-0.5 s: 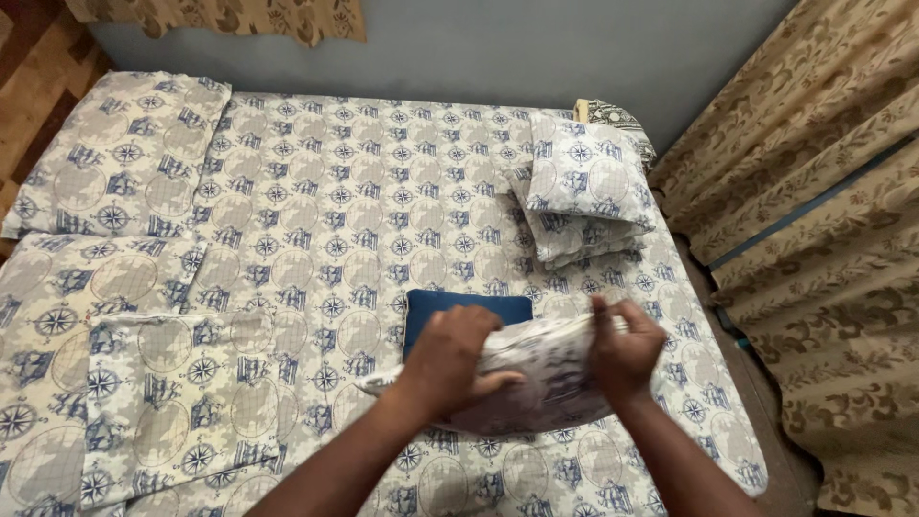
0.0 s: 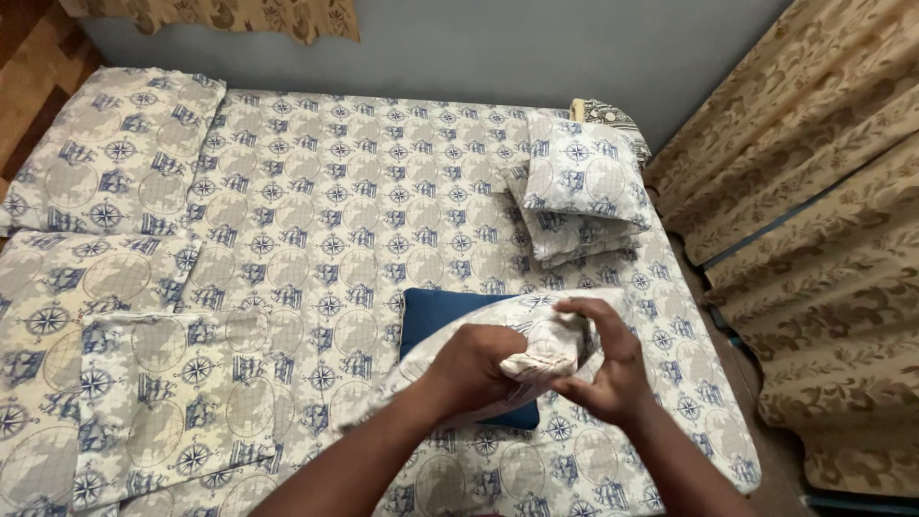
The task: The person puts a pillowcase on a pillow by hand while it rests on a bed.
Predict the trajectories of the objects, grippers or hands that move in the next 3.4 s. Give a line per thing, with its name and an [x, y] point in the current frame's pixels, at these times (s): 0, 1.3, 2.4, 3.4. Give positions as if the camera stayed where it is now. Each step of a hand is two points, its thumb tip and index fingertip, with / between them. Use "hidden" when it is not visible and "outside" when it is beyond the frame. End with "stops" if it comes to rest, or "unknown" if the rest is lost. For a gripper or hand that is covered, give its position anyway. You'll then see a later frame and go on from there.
small pillow in compass-print pillowcase: [495, 352] [514, 342] [499, 370] [519, 404]
left hand: [540, 374]/[512, 367] [478, 366]/[469, 360] [519, 400]/[491, 344] [537, 417]/[522, 392]
right hand: [545, 377]/[564, 312] [512, 378]/[541, 335] [561, 357]/[562, 345] [596, 327]/[566, 293]

